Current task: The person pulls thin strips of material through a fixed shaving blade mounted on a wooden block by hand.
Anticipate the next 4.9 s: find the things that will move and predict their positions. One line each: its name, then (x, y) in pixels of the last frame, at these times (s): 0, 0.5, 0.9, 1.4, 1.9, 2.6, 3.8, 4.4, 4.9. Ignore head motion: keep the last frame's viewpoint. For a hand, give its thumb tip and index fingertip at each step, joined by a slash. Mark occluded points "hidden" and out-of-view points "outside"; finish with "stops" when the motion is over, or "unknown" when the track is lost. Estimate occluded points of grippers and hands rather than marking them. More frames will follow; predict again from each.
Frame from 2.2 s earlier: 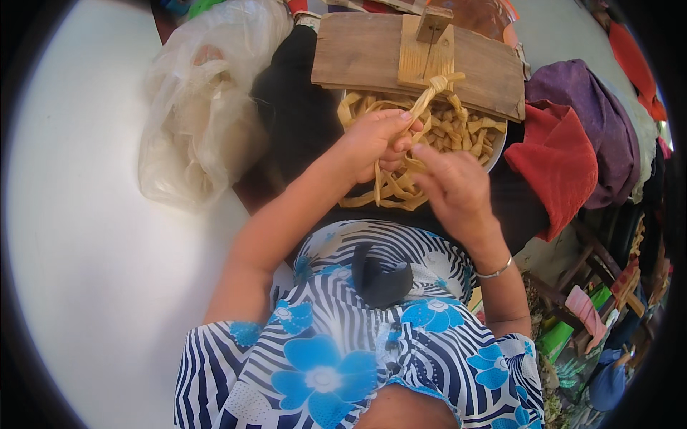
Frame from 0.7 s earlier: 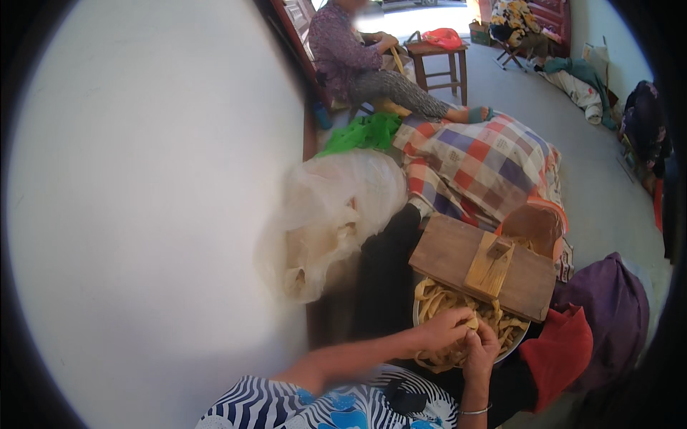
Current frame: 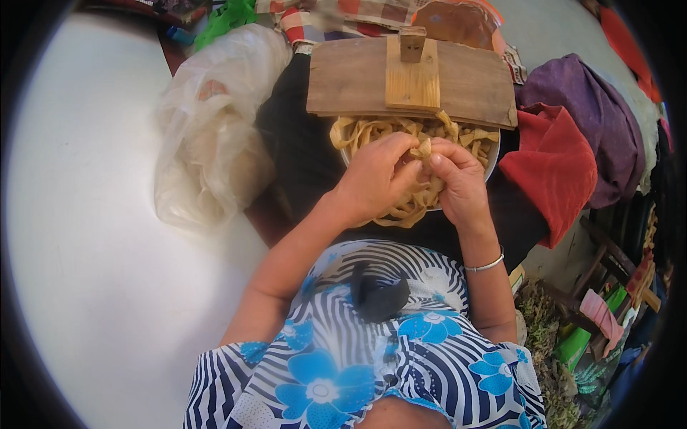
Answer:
long tan strip bundle: (423, 152) (406, 158) (410, 142) (395, 98) (380, 91) (402, 185) (317, 218) (354, 194) (316, 156)
left hand: (415, 163)/(412, 150) (386, 154)/(378, 165) (392, 140)/(387, 120) (395, 88)/(398, 89) (379, 81)/(375, 77) (393, 191)/(390, 200) (229, 156)/(227, 149) (348, 160)/(347, 153) (241, 152)/(245, 153)
right hand: (433, 157)/(424, 146) (448, 166)/(448, 163) (435, 151)/(434, 145) (442, 92)/(439, 91) (451, 94)/(451, 91) (401, 197)/(405, 165) (444, 253)/(449, 249) (420, 204)/(427, 174) (425, 185)/(429, 186)

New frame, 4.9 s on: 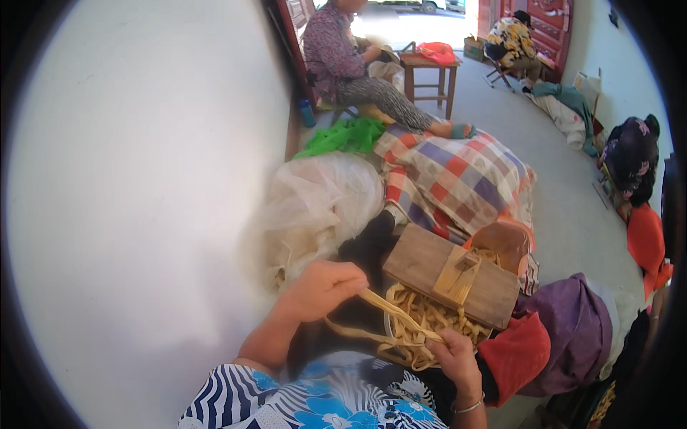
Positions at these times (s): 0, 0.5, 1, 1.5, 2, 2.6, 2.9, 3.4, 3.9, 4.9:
long tan strip bundle: (384, 306) (401, 338) (382, 319) (435, 352) (483, 306) (447, 322) (451, 310) (423, 312) (437, 304) (434, 317)
left hand: (359, 286)/(359, 287) (404, 320)/(402, 322) (372, 302)/(366, 299) (447, 343)/(439, 346) (484, 308)/(491, 309) (440, 320)/(454, 310) (450, 313)/(455, 303) (419, 316)/(419, 312) (437, 301)/(435, 306) (439, 314)/(431, 313)
right hand: (429, 345)/(431, 347) (408, 339)/(411, 333) (445, 353)/(448, 349) (457, 337)/(458, 343) (492, 299)/(490, 288) (449, 317)/(440, 316) (447, 314)/(446, 306) (461, 311)/(472, 295) (457, 307)/(454, 308) (449, 312)/(451, 316)

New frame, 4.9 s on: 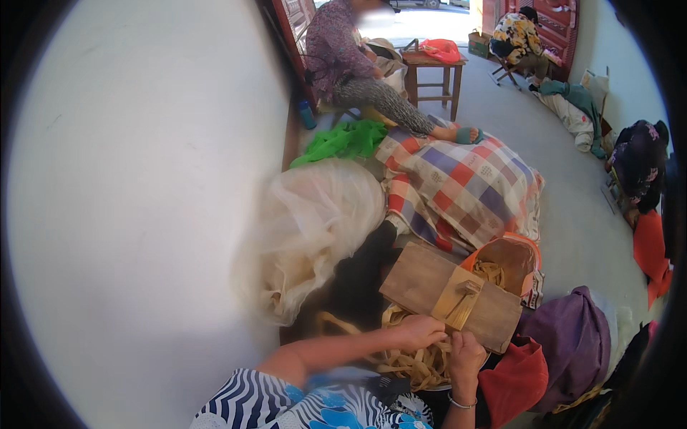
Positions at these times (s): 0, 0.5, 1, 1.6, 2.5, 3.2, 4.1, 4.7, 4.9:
long tan strip bundle: (438, 341) (466, 347) (442, 358) (441, 344) (449, 305) (434, 341) (439, 357) (446, 344) (442, 350)
left hand: (443, 337)/(435, 336) (464, 358)/(478, 344) (438, 360)/(447, 352) (439, 341)/(439, 342) (444, 303)/(444, 302) (439, 332)/(436, 330) (431, 356)/(441, 348) (446, 337)/(446, 339) (430, 353)/(429, 358)
right hand: (453, 338)/(454, 341) (476, 338)/(476, 330) (436, 361)/(430, 356) (451, 346)/(453, 340) (467, 315)/(465, 313) (442, 341)/(445, 343) (438, 355)/(432, 354) (452, 346)/(452, 344) (471, 340)/(470, 336)

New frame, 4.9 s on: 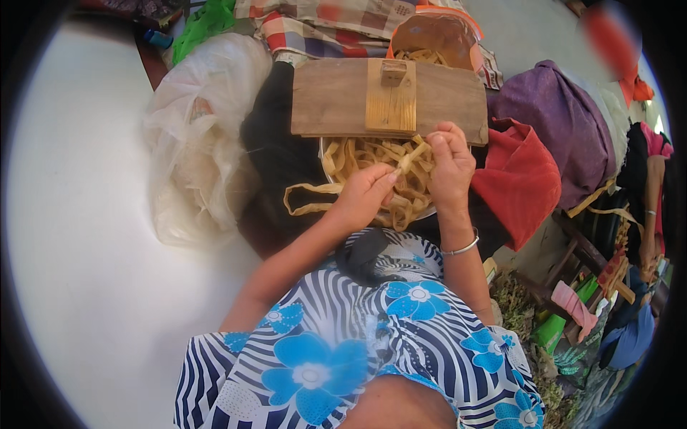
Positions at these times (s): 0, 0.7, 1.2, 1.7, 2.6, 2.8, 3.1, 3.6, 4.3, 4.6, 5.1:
long tan strip bundle: (404, 166) (387, 127) (365, 109) (397, 160) (409, 159) (408, 158) (411, 174) (407, 152) (388, 160) (388, 126) (361, 99)
left hand: (391, 176)/(394, 182) (378, 123)/(380, 127) (364, 104)/(361, 103) (399, 155)/(397, 162) (413, 170)/(416, 172) (407, 172)/(411, 171) (398, 178)/(406, 161) (409, 161)/(405, 150) (380, 163)/(380, 154) (378, 124)/(381, 127) (366, 105)/(367, 101)
right hand: (434, 140)/(430, 135) (418, 124)/(415, 124) (419, 118)/(421, 118) (413, 160)/(422, 164) (419, 155)/(415, 151) (417, 156)/(415, 155) (408, 176)/(400, 178) (410, 162)/(405, 150) (417, 145)/(412, 136) (419, 123)/(414, 123) (420, 124)/(415, 122)

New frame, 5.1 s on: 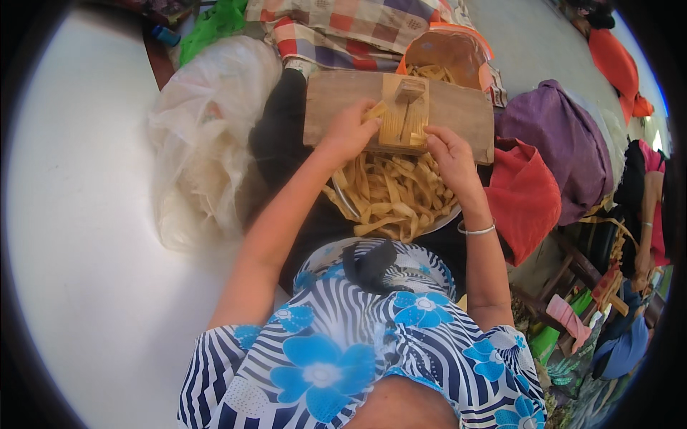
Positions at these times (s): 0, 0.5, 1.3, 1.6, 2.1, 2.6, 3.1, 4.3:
long tan strip bundle: (376, 114) (401, 172) (413, 224) (419, 160) (413, 187) (412, 182) (405, 183) (401, 182)
left hand: (380, 120)/(380, 115) (406, 188)/(404, 184) (408, 177)/(415, 191) (420, 179)/(429, 167) (406, 191)/(413, 171) (397, 189)/(397, 191) (396, 182)/(395, 179) (400, 169)/(401, 178)
right hand: (432, 142)/(427, 140) (420, 194)/(427, 196) (404, 229)/(393, 221) (422, 159)/(421, 146) (412, 180)/(396, 184) (423, 181)/(422, 174) (419, 183)/(415, 174) (416, 190)/(422, 195)

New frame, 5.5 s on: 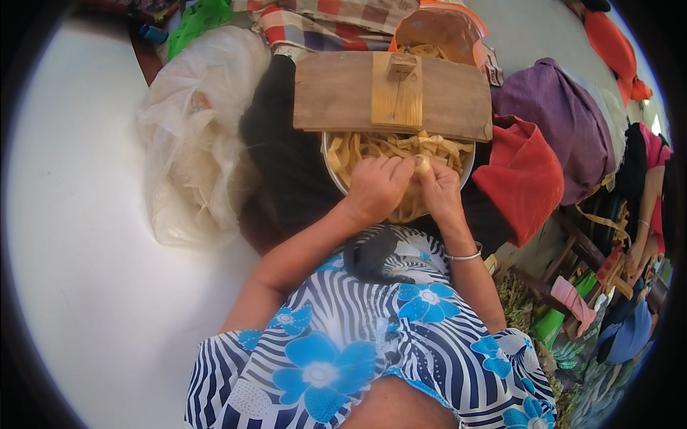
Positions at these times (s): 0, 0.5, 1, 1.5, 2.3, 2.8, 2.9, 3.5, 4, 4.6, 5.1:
long tan strip bundle: (421, 166) (420, 167) (413, 152) (411, 154) (401, 157) (406, 148) (406, 153) (401, 162) (388, 151) (390, 117) (379, 101)
left hand: (411, 172)/(412, 161) (408, 169)/(415, 154) (415, 159)/(410, 140) (402, 156)/(404, 139) (392, 149)/(393, 131) (408, 148)/(406, 138) (402, 148)/(401, 143) (393, 166)/(400, 157) (375, 146)/(380, 143) (374, 115)/(378, 114) (373, 96)/(369, 96)
right hand: (419, 159)/(411, 162) (414, 164)/(402, 163) (414, 161)/(409, 154) (415, 158)/(414, 150) (400, 158)/(396, 155) (410, 154)/(405, 149) (419, 152)/(414, 148) (405, 161)/(400, 148) (450, 129)/(440, 121) (416, 115)/(412, 116) (421, 112)/(422, 110)

